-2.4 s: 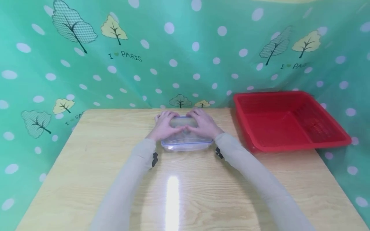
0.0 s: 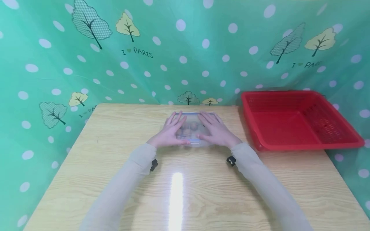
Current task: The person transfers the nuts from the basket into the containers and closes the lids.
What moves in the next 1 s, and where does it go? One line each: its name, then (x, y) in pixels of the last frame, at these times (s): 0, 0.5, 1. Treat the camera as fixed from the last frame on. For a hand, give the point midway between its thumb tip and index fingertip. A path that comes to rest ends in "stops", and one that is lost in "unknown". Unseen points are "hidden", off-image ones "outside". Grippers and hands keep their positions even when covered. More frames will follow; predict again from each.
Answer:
right hand: (196, 124) (198, 131) (199, 131)

